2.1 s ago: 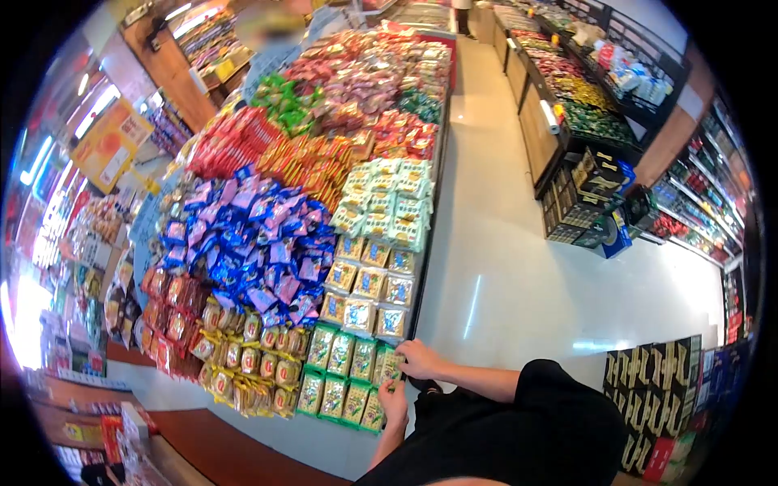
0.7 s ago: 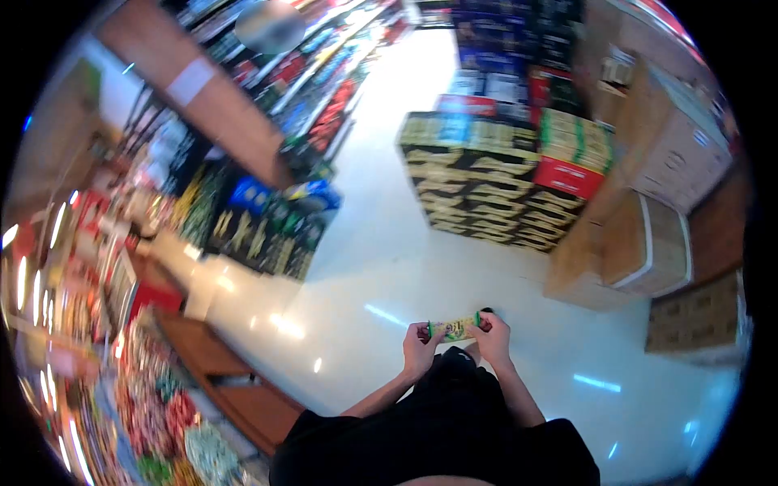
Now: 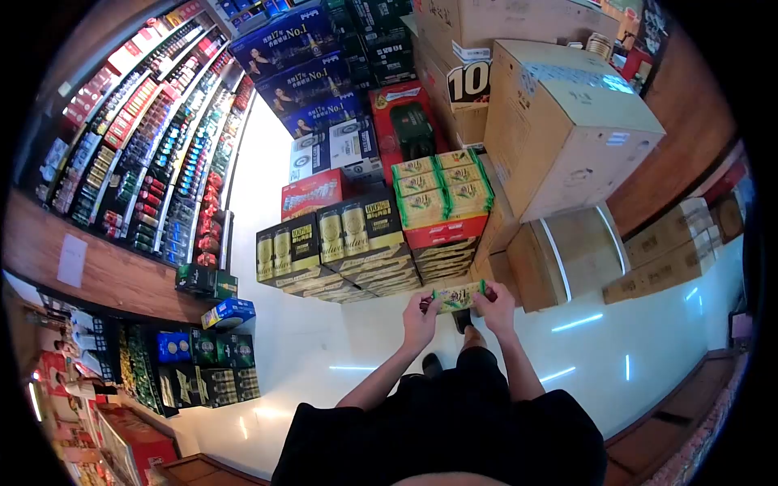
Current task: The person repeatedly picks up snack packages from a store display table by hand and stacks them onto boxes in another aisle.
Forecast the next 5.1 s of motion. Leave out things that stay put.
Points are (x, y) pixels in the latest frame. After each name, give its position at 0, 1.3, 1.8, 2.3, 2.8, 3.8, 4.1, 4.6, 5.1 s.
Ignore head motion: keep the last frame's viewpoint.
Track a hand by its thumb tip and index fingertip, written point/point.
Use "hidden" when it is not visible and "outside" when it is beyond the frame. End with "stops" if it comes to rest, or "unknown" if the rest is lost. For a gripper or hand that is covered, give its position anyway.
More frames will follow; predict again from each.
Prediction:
green and yellow cracker packet: (459, 296) (456, 156) stops
left hand: (436, 301)/(431, 295) (425, 179)/(418, 174) (365, 358)/(377, 362) outside outside outside outside outside outside
right hand: (476, 297)/(485, 284) (465, 165)/(475, 149) (373, 333)/(373, 333) outside outside outside outside outside outside

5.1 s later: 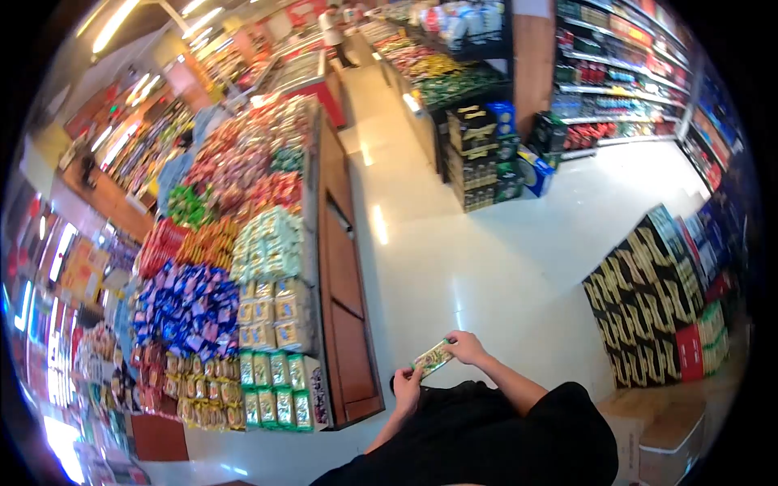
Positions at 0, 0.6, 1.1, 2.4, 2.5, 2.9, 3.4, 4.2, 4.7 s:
green and yellow cracker packet: (433, 358) (580, 355) (670, 348) (722, 348) stops
left hand: (419, 368)/(414, 371) (578, 341)/(572, 339) (672, 339)/(666, 329) (723, 340)/(722, 335) (726, 335)/(724, 332) (693, 322)/(688, 321) (604, 347)/(599, 341) (441, 410)/(434, 408) (324, 425)/(324, 429)
right hand: (444, 349)/(446, 340) (590, 363)/(593, 360) (673, 355)/(677, 358) (725, 355)/(728, 361) (725, 354)/(730, 359) (720, 310)/(726, 307) (605, 345)/(598, 332) (435, 414)/(430, 405) (335, 416)/(324, 401)

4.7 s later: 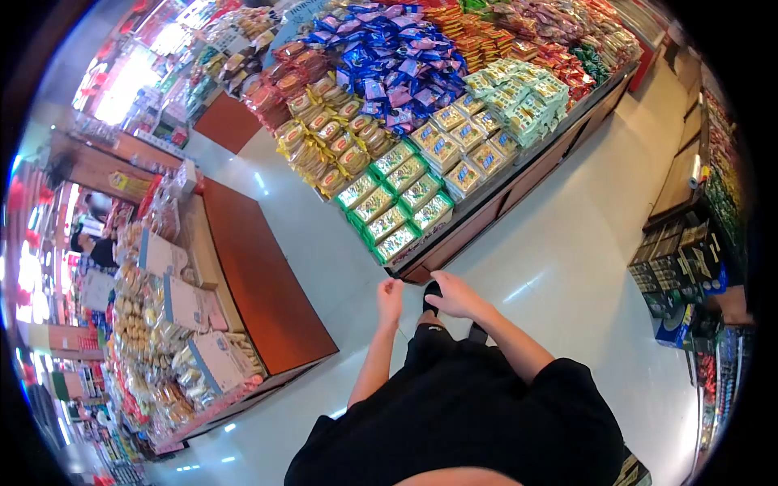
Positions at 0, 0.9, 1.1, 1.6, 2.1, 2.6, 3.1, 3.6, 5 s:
green and yellow cracker packet: (397, 242) (398, 242) (430, 266) (551, 411) outside outside outside outside hidden
left hand: (401, 280)/(395, 279) (378, 245)/(374, 248) (412, 262)/(409, 261) (551, 414)/(549, 395) outside outside outside outside outside/(549, 479)
right hand: (429, 297)/(433, 272) (405, 240)/(419, 229) (435, 271)/(451, 271) (552, 433)/(554, 438) outside outside outside outside outside

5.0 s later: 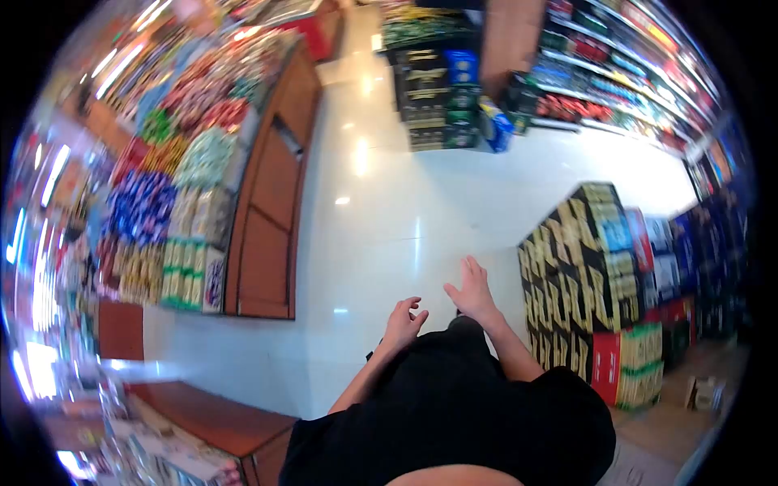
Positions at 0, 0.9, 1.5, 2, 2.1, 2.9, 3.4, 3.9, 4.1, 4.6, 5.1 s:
green and yellow cracker packet: (186, 288) (186, 288) (184, 289) (178, 292) (182, 290) (289, 268) (426, 313) (564, 337) (592, 346) (654, 347) (656, 343)
left hand: (426, 312)/(418, 299) (226, 299)/(226, 301) (175, 295)/(176, 305) (170, 298)/(172, 303) (171, 298)/(173, 302) (278, 272)/(270, 266) (414, 302)/(410, 294) (568, 313)/(565, 312) (598, 334)/(599, 324) (661, 334)/(659, 328) (663, 331)/(661, 324)
right hand: (449, 286)/(465, 260) (217, 276)/(214, 259) (173, 285)/(173, 273) (168, 283)/(172, 279) (174, 280)/(176, 274) (285, 274)/(289, 270) (427, 324)/(438, 329) (577, 353)/(580, 358) (599, 363)/(603, 367) (664, 364)/(665, 369) (665, 357)/(665, 361)

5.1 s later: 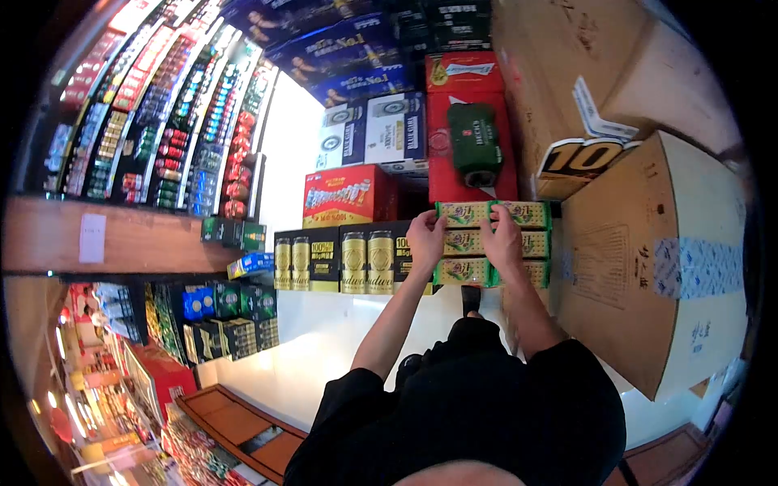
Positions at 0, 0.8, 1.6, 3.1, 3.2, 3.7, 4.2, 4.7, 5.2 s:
green and yellow cracker packet: hidden hidden outside outside outside outside outside (388, 444) (441, 345)
left hand: (443, 218)/(434, 213) (353, 445)/(353, 441) outside outside outside outside outside (383, 424)/(378, 424) (421, 328)/(422, 324)
right hand: (483, 221)/(494, 208) (345, 433)/(337, 420) outside outside outside outside outside (409, 430)/(420, 428) (473, 328)/(482, 326)

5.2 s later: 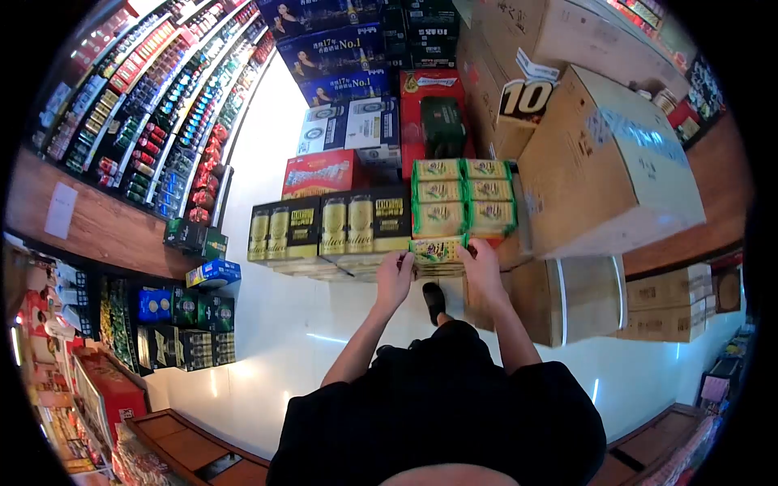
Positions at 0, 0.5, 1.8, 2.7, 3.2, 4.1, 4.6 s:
green and yellow cracker packet: (438, 250) (444, 177) hidden hidden hidden hidden hidden
left hand: (411, 255)/(410, 257) (432, 194)/(414, 193) outside/(345, 485) outside outside outside outside
right hand: (460, 250)/(467, 250) (459, 189)/(466, 183) outside outside outside outside outside

